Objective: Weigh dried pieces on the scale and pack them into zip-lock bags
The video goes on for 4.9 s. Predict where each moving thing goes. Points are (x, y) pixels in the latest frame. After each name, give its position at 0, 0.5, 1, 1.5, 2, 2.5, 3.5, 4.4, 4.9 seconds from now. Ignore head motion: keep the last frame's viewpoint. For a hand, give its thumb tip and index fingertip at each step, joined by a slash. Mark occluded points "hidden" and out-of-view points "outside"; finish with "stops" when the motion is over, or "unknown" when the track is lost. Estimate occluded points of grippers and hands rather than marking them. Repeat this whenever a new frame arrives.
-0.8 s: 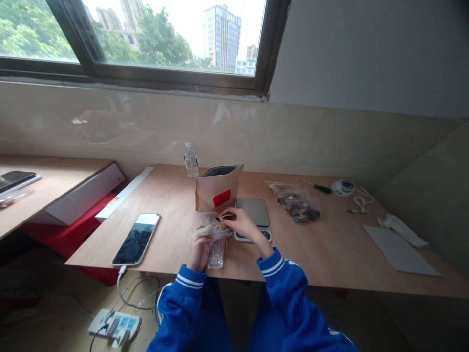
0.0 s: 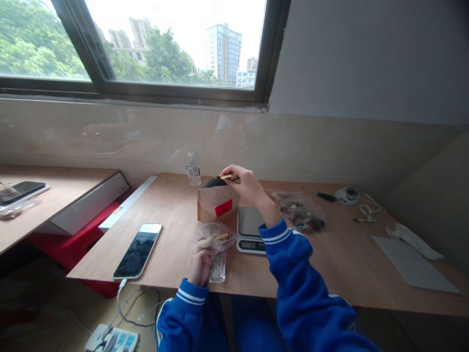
dark dried piece: hidden hidden hidden (227, 245) (232, 194) (213, 181) hidden hidden hidden
right hand: (224, 181)/(221, 181) (205, 187)/(216, 194) (219, 238)/(218, 235) (222, 252)/(223, 248) (236, 200)/(232, 197) (221, 183)/(215, 185) (213, 240)/(211, 238) (223, 184)/(216, 188) (216, 237)/(217, 214)

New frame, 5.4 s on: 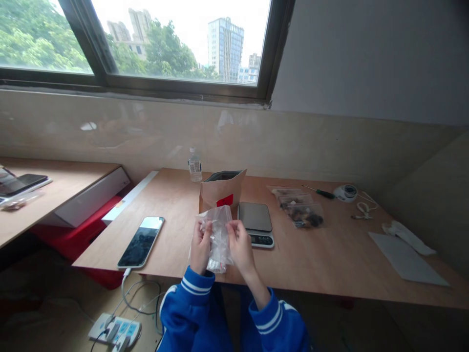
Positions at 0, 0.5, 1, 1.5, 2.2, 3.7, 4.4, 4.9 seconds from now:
clear zip-lock bag: (216, 233) (216, 242) (214, 244) (209, 245) (218, 246) (206, 248) stops
clear zip-lock bag: hidden hidden hidden hidden hidden (242, 257) (227, 241) (230, 235)
left hand: (212, 223)/(210, 224) (217, 252)/(213, 238) (201, 252)/(200, 243) (205, 229)/(203, 231) (211, 239)/(212, 225) (229, 241)/(232, 242) (228, 244)/(230, 248) (231, 254)/(230, 257)
right hand: (229, 223)/(227, 227) (228, 224)/(227, 230) (234, 218)/(229, 222) (220, 222)/(216, 226) (236, 228)/(237, 222) (264, 262)/(261, 268) (233, 257)/(232, 252) (236, 261)/(231, 254)

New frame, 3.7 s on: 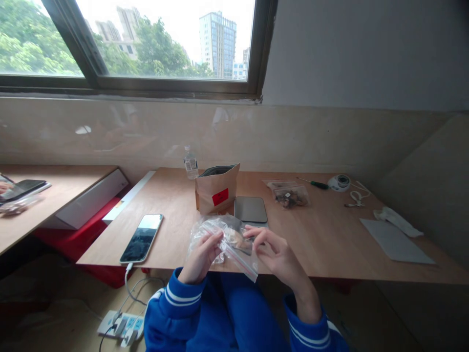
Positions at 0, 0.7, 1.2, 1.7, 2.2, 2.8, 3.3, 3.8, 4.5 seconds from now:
clear zip-lock bag: (236, 244) (222, 232) (224, 225) (230, 230) (228, 230) (241, 229) (223, 225) (208, 228) (214, 222)
left hand: (224, 231)/(227, 233) (223, 234)/(226, 238) (226, 243)/(226, 245) (226, 242)/(226, 250) (225, 242)/(224, 249) (231, 240)/(230, 247) (226, 241)/(217, 216) (217, 228)/(218, 227) (211, 224)/(214, 224)
right hand: (256, 248)/(254, 253) (228, 246)/(227, 241) (230, 248)/(226, 243) (227, 252)/(228, 252) (230, 246)/(224, 251) (260, 218)/(253, 221) (235, 201)/(229, 200) (211, 224)/(203, 217) (218, 202)/(220, 196)

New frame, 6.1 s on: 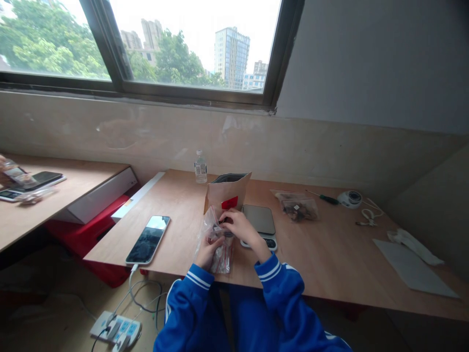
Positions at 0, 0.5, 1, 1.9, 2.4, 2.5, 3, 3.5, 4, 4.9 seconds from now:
clear zip-lock bag: (215, 227) (221, 226) (216, 228) (218, 229) (224, 224) (224, 223) (225, 225) (246, 225) (225, 248) (215, 243)
long dark dried piece: (224, 221) (224, 177) hidden hidden hidden hidden hidden hidden hidden hidden
small dark brown dried piece: hidden hidden hidden (233, 227) (246, 190) (244, 171) hidden hidden hidden hidden
left hand: (224, 237)/(221, 225) (222, 235)/(222, 228) (225, 237)/(224, 227) (225, 238)/(224, 234) (224, 235)/(223, 235) (224, 235)/(223, 235) (225, 236)/(224, 234) (216, 229)/(220, 226) (216, 223)/(216, 230) (208, 248)/(202, 254)
right hand: (222, 225)/(219, 225) (227, 176)/(227, 178) (234, 196)/(228, 195) (226, 236)/(223, 234) (244, 195)/(245, 186) (242, 177)/(244, 167) (235, 195)/(234, 185) (252, 209)/(251, 214) (234, 226)/(232, 233) (233, 221)/(230, 227)

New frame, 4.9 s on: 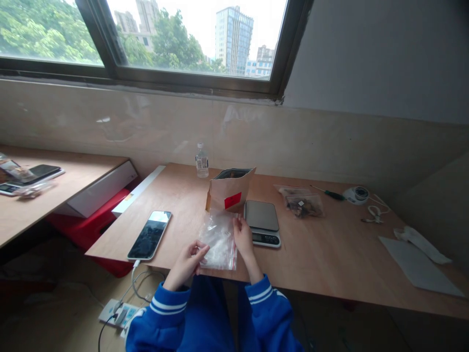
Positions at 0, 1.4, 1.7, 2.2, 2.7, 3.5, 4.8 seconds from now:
clear zip-lock bag: (218, 242) (209, 243) (209, 243) (209, 243) (209, 243) (209, 243) hidden
clear zip-lock bag: hidden (266, 225) (248, 242) (250, 246) (242, 240) (265, 226) (227, 223)
left hand: (211, 245)/(204, 251) (251, 234)/(252, 228) (222, 231)/(238, 247) (239, 241)/(243, 250) (254, 237)/(252, 243) (253, 243)/(250, 253) (239, 230)/(235, 223)
right hand: (236, 217)/(233, 223) (292, 229)/(285, 226) (270, 246)/(258, 246) (277, 245)/(265, 243) (254, 244)/(252, 241) (291, 219)/(289, 218) (238, 224)/(232, 220)

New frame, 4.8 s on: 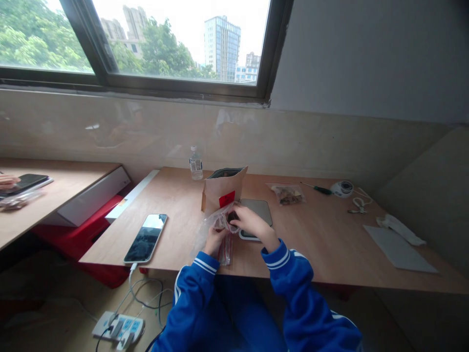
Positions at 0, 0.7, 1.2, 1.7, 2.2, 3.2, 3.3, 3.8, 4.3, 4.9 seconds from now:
dark dried piece: (232, 216) (234, 160) (225, 175) hidden hidden hidden hidden hidden hidden hidden
right hand: (233, 221)/(227, 217) (233, 163)/(229, 161) (226, 177)/(220, 176) (237, 183)/(229, 187) (229, 228)/(215, 228) (227, 174)/(226, 173) (228, 175)/(227, 174) (237, 175)/(234, 175) (234, 200)/(227, 204) (230, 221)/(225, 215)

